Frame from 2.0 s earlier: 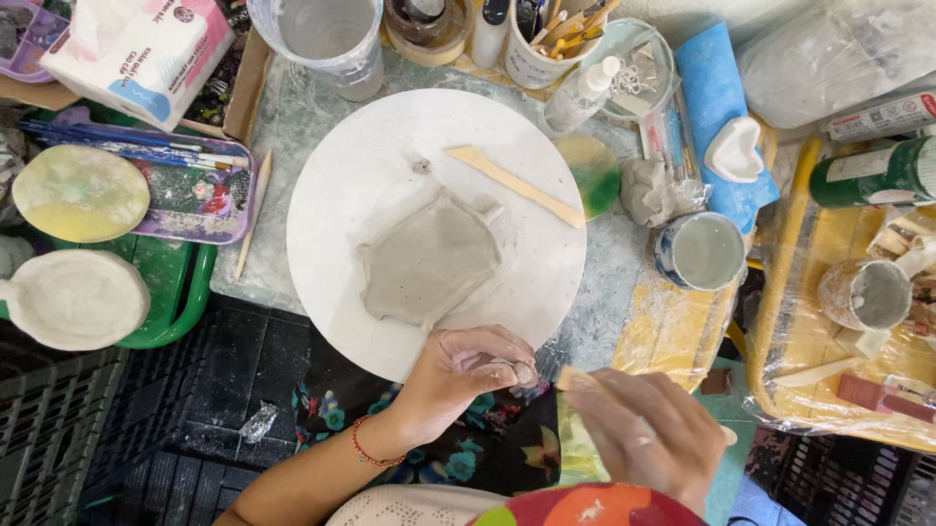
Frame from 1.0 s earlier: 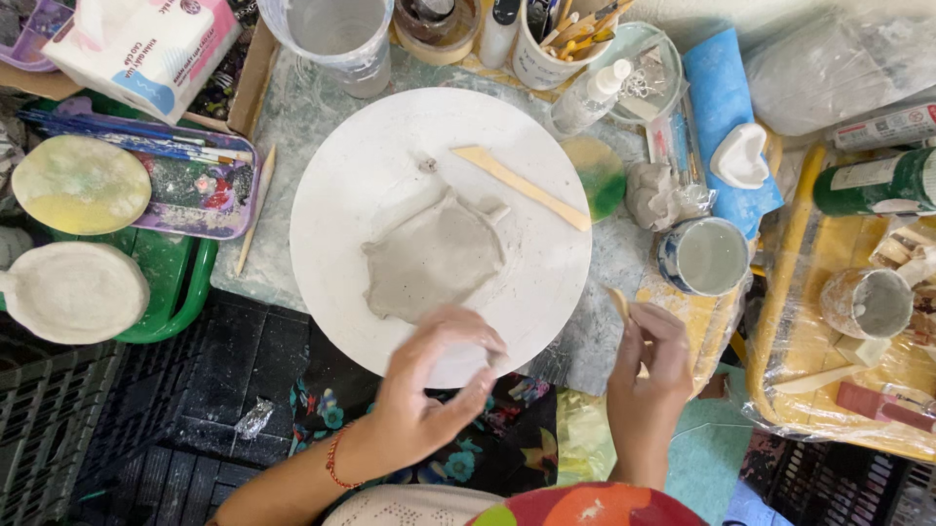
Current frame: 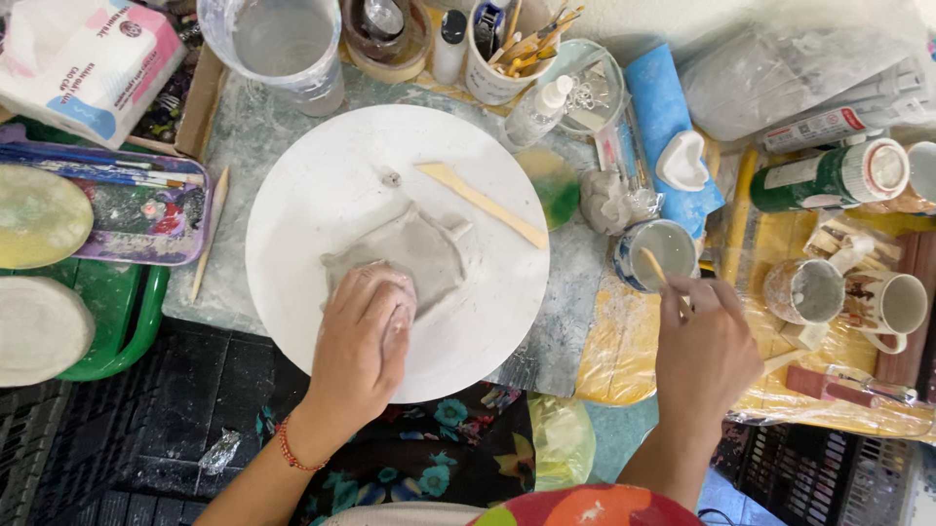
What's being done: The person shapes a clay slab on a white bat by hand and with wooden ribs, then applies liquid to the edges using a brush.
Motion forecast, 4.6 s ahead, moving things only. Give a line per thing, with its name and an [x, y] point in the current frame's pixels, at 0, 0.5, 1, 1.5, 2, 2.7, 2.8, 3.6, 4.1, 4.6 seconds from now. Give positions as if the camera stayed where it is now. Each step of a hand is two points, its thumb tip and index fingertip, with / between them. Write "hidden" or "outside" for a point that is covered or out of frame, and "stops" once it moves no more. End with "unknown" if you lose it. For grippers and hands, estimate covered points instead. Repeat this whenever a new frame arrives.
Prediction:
gray clay slab dish: [401, 264] [401, 264] [398, 265] [402, 282] [403, 287] [403, 286] [404, 280] [409, 286] stops
wooden spatula tool with flared tip: [671, 289] [644, 340] [518, 320] [509, 341] [510, 345] [516, 347] [506, 351] [522, 343] [528, 345] [516, 344]
left hand: [411, 309]/[411, 306] [430, 344]/[405, 331] [431, 308]/[388, 287] [436, 329]/[362, 300] [445, 328]/[368, 304] [446, 326]/[366, 303] [444, 325]/[365, 303] [446, 326]/[371, 304] [436, 339]/[363, 293] [439, 344]/[369, 296]
right hand: [668, 288]/[673, 284] [626, 335]/[632, 323] [516, 334]/[515, 306] [510, 354]/[513, 330] [506, 361]/[514, 344] [517, 364]/[514, 338] [516, 367]/[510, 341] [529, 370]/[520, 339] [525, 353]/[528, 337] [513, 353]/[519, 342]

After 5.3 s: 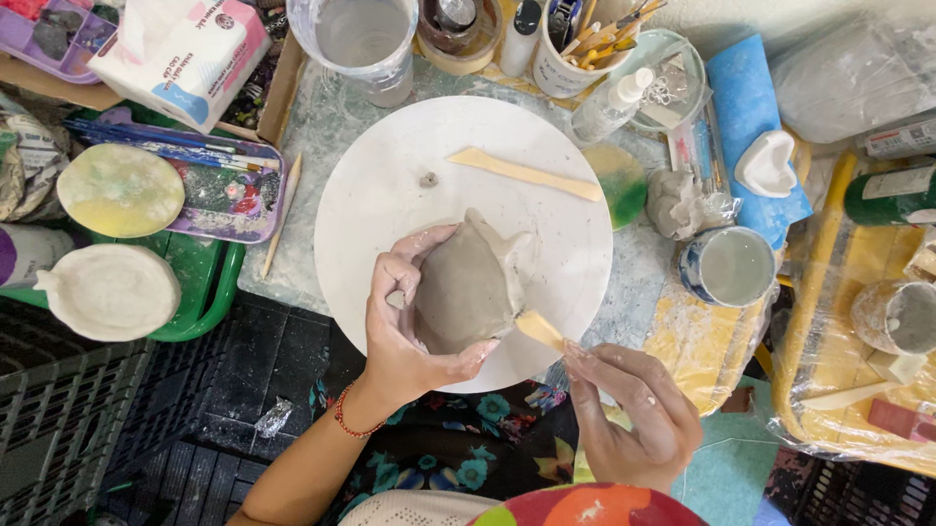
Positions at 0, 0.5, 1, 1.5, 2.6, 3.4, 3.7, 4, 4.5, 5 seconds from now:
gray clay slab dish: [467, 286] [469, 293] [470, 290] [473, 292] [463, 296] [467, 297] [470, 298] [473, 302] [480, 296] [493, 289]
wooden spatula tool with flared tip: [573, 352] [596, 362] [576, 361] [587, 359] [597, 354] [589, 370] [578, 373] [585, 373] hidden hidden
small clay piece: [396, 300] [399, 303] [400, 299] [400, 300] [389, 298] [395, 304] [399, 305] [405, 310] [420, 305] hidden
left hand: [493, 342]/[426, 284] [495, 348]/[430, 288] [500, 347]/[430, 282] [493, 348]/[425, 286] [482, 352]/[416, 287] [487, 359]/[423, 292] [492, 358]/[428, 292] [497, 359]/[431, 293] [507, 356]/[439, 289] [519, 360]/[455, 290]
right hand: [566, 365]/[583, 358] [585, 364]/[599, 356] [568, 362]/[584, 359] [584, 363]/[594, 350] [591, 361]/[604, 351] [578, 369]/[594, 359] [569, 379]/[580, 366] [579, 377]/[582, 358] [560, 321]/[554, 282] [465, 338]/[445, 307]

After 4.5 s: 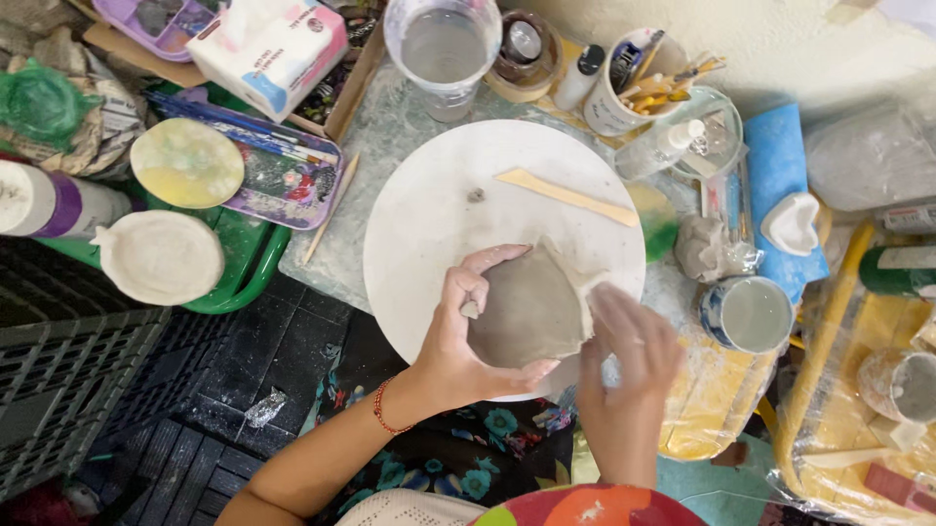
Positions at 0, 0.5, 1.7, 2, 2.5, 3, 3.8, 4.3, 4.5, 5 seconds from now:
gray clay slab dish: [528, 307] [540, 301] [525, 314] [523, 313] [524, 316] [522, 313] [523, 314] [502, 311] stops
small clay piece: [469, 308] hidden [751, 316] [755, 315] [565, 362] [572, 358] [576, 351] hidden hidden hidden
left hand: [546, 368]/[491, 295] [556, 373]/[506, 298] [538, 374]/[493, 290] [536, 374]/[491, 291] [537, 374]/[493, 291] [538, 376]/[490, 289] [546, 368]/[499, 301] [518, 352]/[496, 285] [516, 348]/[504, 275] [518, 344]/[505, 268]
right hand: [597, 340]/[598, 302] [509, 344]/[500, 312] [750, 324]/[761, 317] [755, 331]/[763, 323] [558, 381]/[591, 372] [569, 382]/[598, 364] [569, 367]/[595, 354] [631, 348]/[646, 324] [644, 348]/[654, 332] [635, 345]/[658, 318]

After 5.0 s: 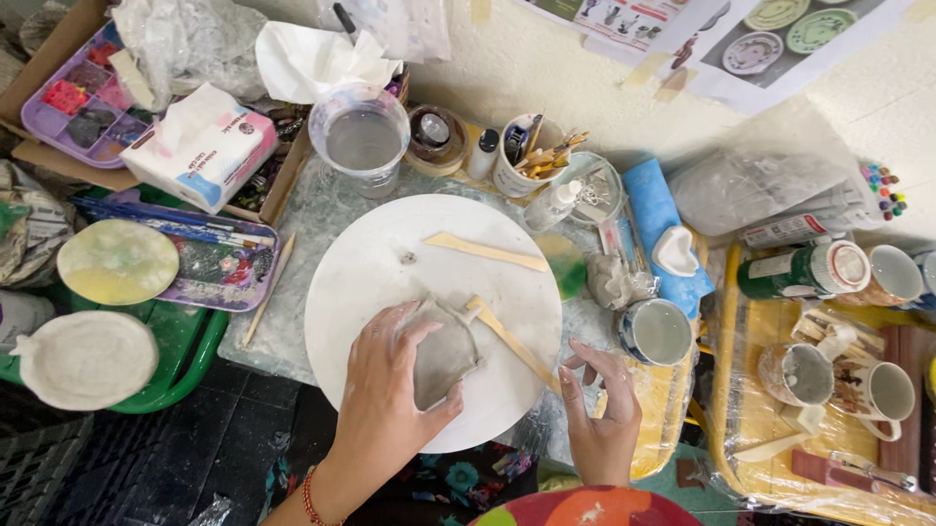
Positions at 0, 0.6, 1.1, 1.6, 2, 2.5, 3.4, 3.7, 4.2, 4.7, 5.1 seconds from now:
gray clay slab dish: [436, 354] [436, 352] [445, 364] [442, 359] [446, 362] [448, 364] [455, 363] [461, 369] [465, 375] [454, 368] [440, 364]
thin yellow brush: hidden hidden hidden hidden hidden [542, 145] [629, 265] [665, 314] [688, 349] [854, 424] [906, 405]
left hand: [456, 387]/[433, 319] [458, 383]/[428, 312] [454, 395]/[424, 284] [402, 338]/[439, 277] [414, 337]/[444, 279] [417, 341]/[445, 282] [425, 336]/[460, 285] [447, 354]/[469, 298] [447, 362]/[479, 309] [432, 344]/[461, 293] [423, 339]/[445, 283]
right hand: [562, 372]/[575, 345] [524, 329]/[540, 316] [579, 182]/[586, 171] [547, 177]/[552, 146] [517, 184]/[536, 163] [517, 167]/[526, 158] [710, 264]/[688, 262] [671, 321]/[640, 316] [687, 384]/[699, 362] [855, 437]/[831, 412] [888, 410]/[882, 398]

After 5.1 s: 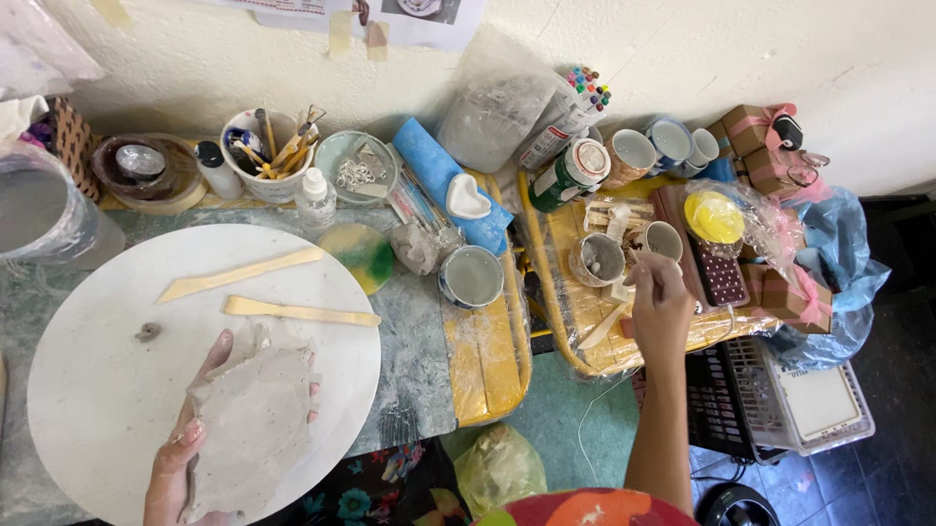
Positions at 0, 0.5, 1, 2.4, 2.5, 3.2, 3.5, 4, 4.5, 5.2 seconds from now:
gray clay slab dish: [252, 430] [255, 429] [254, 426] [265, 422] [282, 412] [260, 435] [261, 441] [258, 437] [263, 436] [272, 431]
thin yellow brush: [648, 257] [628, 249] [623, 252] [499, 276] [503, 279] [353, 387] [278, 398] stops
left hand: [202, 421]/[231, 340] [205, 430]/[235, 345] [213, 426]/[227, 354] [195, 430]/[239, 368] [210, 422]/[252, 382] [182, 426]/[211, 357] [199, 413]/[236, 360] [202, 412]/[242, 367] [206, 411]/[248, 365] [226, 407]/[252, 360]
right hand: [640, 267]/[634, 259] [622, 244]/[631, 245] [618, 254]/[619, 250] [493, 285]/[498, 279] [494, 286]/[499, 280] [362, 395]/[357, 387] [287, 402]/[279, 397] stops

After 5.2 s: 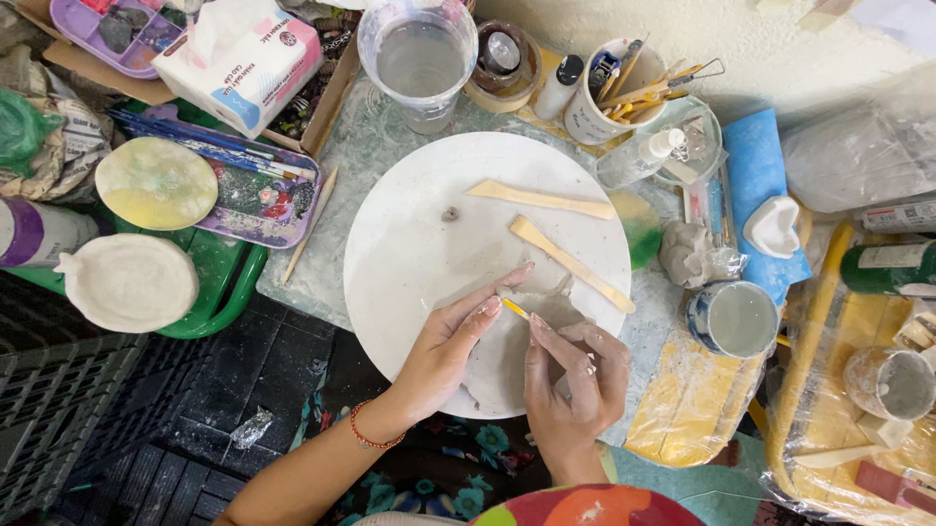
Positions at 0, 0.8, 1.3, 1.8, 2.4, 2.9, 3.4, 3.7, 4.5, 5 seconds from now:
gray clay slab dish: [513, 348] [512, 349] [511, 348] [518, 346] [534, 361] [515, 344] [509, 363] [509, 369] [528, 357] [528, 357]
thin yellow brush: [538, 323] [539, 324] [533, 320] [541, 333] [587, 391] [614, 379] [769, 351] [765, 341] [612, 374] [605, 362]
left hand: [495, 305]/[523, 275] [494, 305]/[522, 275] [490, 322]/[521, 275] [496, 327]/[516, 266] [485, 333]/[545, 286] [460, 289]/[523, 288] [463, 307]/[527, 261] [482, 341]/[528, 292] [554, 396]/[543, 284] [553, 396]/[542, 284]
right hand: [535, 328]/[542, 324] [537, 333]/[544, 328] [534, 335]/[539, 325] [544, 347]/[549, 335] [584, 393]/[600, 389] [610, 394]/[615, 385] [764, 349]/[770, 345] [754, 340]/[770, 328] [626, 382]/[630, 372] [608, 366]/[619, 357]

